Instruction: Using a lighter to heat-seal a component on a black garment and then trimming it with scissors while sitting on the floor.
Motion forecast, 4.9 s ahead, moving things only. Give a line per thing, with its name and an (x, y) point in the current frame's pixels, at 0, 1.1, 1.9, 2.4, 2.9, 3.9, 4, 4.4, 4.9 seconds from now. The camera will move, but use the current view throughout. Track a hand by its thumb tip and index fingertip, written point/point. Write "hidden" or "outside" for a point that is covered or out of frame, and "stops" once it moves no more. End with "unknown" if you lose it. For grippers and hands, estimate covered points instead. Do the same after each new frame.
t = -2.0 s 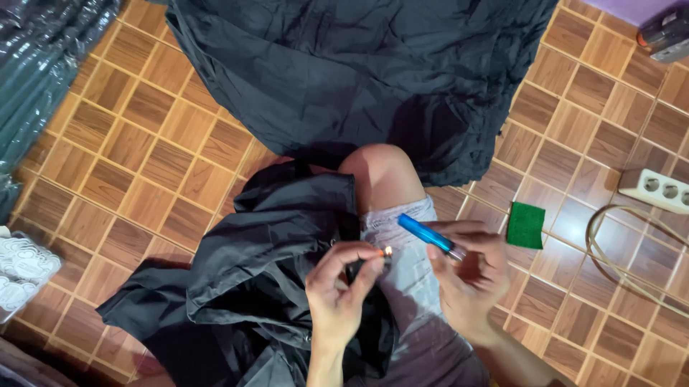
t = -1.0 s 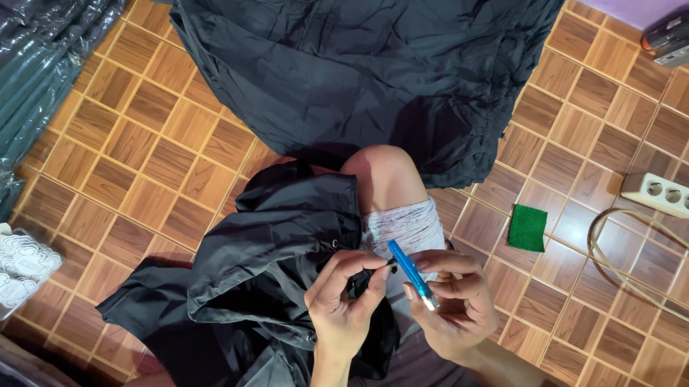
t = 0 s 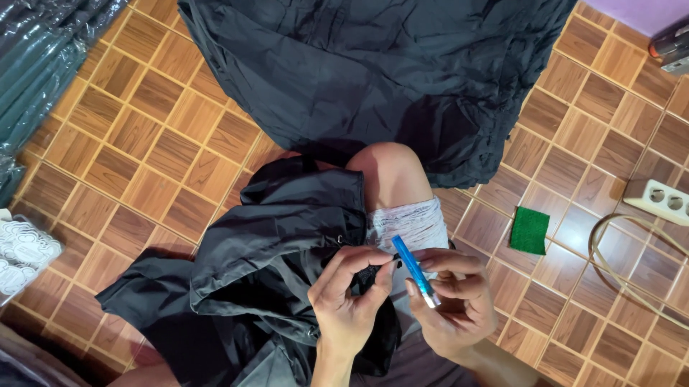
blue lighter: (415, 271) (415, 266) (412, 266) (416, 265) (413, 271) (415, 268) (409, 270) (423, 257) (428, 234)
right hand: (408, 290)/(440, 287) (404, 287)/(439, 284) (404, 287)/(436, 280) (407, 286)/(440, 282) (406, 292)/(437, 285) (407, 289)/(441, 286) (402, 292)/(434, 287) (419, 277)/(448, 272) (437, 254)/(450, 240)

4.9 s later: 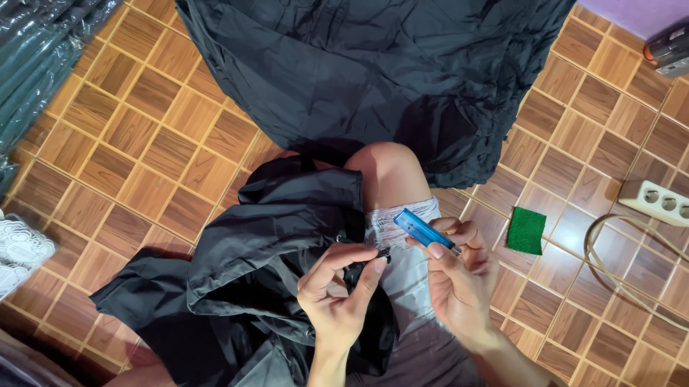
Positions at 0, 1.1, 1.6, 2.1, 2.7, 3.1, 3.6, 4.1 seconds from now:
blue lighter: (426, 232) (438, 230) (420, 241) (416, 246) (424, 234) (448, 257) (445, 272) (397, 261)
black drawstring cord: (379, 256) (359, 249) (359, 263) (363, 264) (352, 259) (375, 262) (380, 257) (355, 255)
left hand: (383, 265)/(373, 255) (354, 258)/(363, 259) (404, 258)/(387, 241) (393, 257)/(380, 237) (373, 248)/(367, 243) (383, 258)/(386, 251) (364, 252)/(388, 236) (348, 272)/(309, 238)
right hand: (435, 253)/(448, 238) (450, 246)/(461, 231) (429, 255)/(443, 240) (425, 262)/(439, 243) (439, 243)/(450, 222) (416, 271)/(419, 252) (405, 271)/(407, 247) (405, 264)/(381, 252)

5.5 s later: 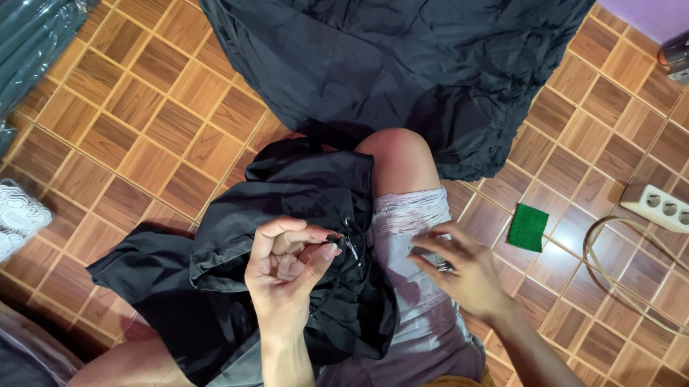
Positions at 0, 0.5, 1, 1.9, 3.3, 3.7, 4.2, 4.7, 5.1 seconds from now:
blue lighter: (439, 261) (504, 252) (440, 251) (451, 247) (582, 221) (512, 223) (431, 249) (419, 252) (416, 250)
black drawstring cord: (339, 242) (344, 241) (348, 240) (351, 238) (357, 238) (365, 247) (382, 249) (391, 243) (394, 243)
left hand: (331, 255)/(299, 224) (337, 252)/(315, 222) (341, 251)/(317, 222) (343, 250)/(320, 221) (349, 246)/(330, 221) (373, 262)/(355, 231) (386, 263)/(373, 241) (392, 255)/(381, 236) (395, 255)/(384, 237)
right hand: (413, 262)/(412, 243) (469, 236)/(473, 228) (421, 235)/(423, 227) (428, 237)/(430, 228) (559, 197)/(564, 194) (484, 224)/(503, 197) (433, 260)/(409, 256) (427, 238)/(407, 259) (424, 236)/(405, 256)

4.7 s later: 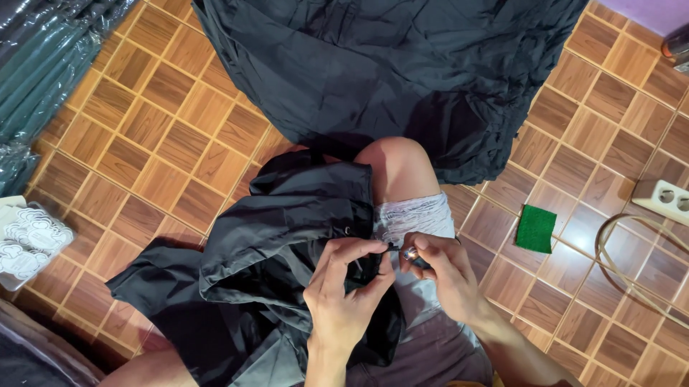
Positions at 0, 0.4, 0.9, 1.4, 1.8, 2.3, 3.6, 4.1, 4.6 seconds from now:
blue lighter: (417, 257) (413, 255) (411, 257) (411, 257) (423, 244) (439, 233) (403, 242) (402, 246) (398, 250)
left hand: (387, 261)/(374, 244) (390, 261)/(377, 244) (389, 262)/(376, 244) (390, 261)/(377, 245) (382, 259)/(369, 246) (387, 264)/(370, 248) (387, 271)/(366, 254) (384, 269)/(357, 261) (380, 267)/(349, 266)
right hand: (424, 243)/(406, 264) (421, 241)/(403, 261) (417, 240)/(398, 257) (417, 240)/(397, 260) (426, 249)/(413, 233) (443, 244)/(458, 220) (408, 255)/(405, 235) (409, 259)/(405, 238) (407, 262)/(406, 244)

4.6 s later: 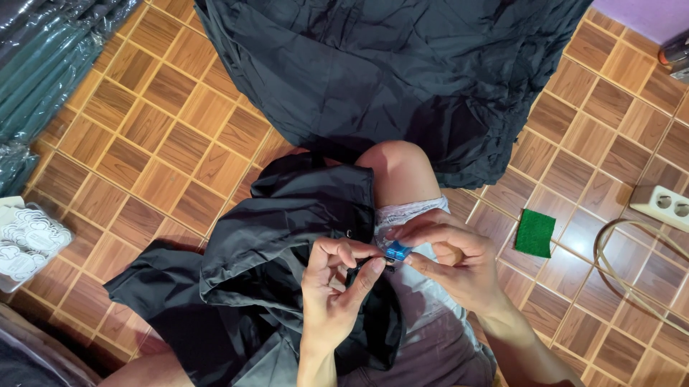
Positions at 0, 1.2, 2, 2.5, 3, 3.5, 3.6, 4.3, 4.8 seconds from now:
blue lighter: (397, 250) (398, 245) (397, 247) (416, 223) (425, 231) (392, 252) (390, 253) (410, 254) (462, 244)
black drawstring cord: (381, 261) (379, 259) (375, 255) (374, 255) (406, 281) (400, 279) stops
left hand: (379, 268)/(348, 266) (377, 263)/(346, 265) (380, 265)/(344, 266) (381, 265)/(343, 266) (403, 268)/(398, 255) (368, 262)/(363, 240) (367, 266)/(361, 239) (382, 267)/(378, 245) (431, 251)/(428, 235)
right hand: (406, 263)/(405, 245) (407, 262)/(415, 247) (401, 267)/(416, 256) (420, 245)/(431, 226) (431, 244)/(437, 223) (398, 268)/(395, 244) (398, 269)/(395, 244) (414, 270)/(413, 247) (452, 262)/(456, 240)

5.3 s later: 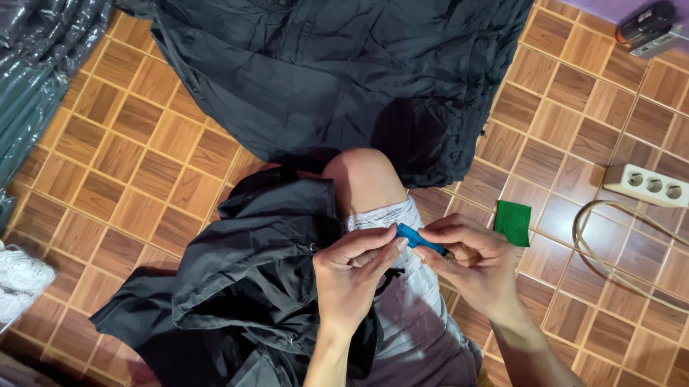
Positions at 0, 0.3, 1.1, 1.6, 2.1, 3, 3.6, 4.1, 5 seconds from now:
blue lighter: (420, 240) (415, 239) (426, 240) (480, 212) (442, 231) (415, 256) stops
black drawstring cord: (389, 278) (389, 278) (389, 278) (389, 278) (389, 279) (326, 282) (331, 307) (378, 309) hidden
black hooded jacket: (256, 289) (256, 289) (256, 289) (256, 289) (256, 289) (256, 289) (256, 289) (248, 304) (262, 309)
left hand: (400, 248)/(395, 230) (395, 246)/(389, 228) (429, 247)/(421, 225) (467, 296)/(488, 272) (369, 300)/(362, 290) (290, 324)/(291, 312) (272, 364)/(272, 344) outside outside/(130, 376)
right hand: (419, 258)/(420, 237) (414, 256)/(415, 237) (431, 254)/(429, 228) (487, 226)/(490, 211) (447, 243)/(447, 224) (315, 344)/(290, 316) (314, 328)/(288, 296) (317, 372)/(295, 360) (238, 273)/(205, 268)

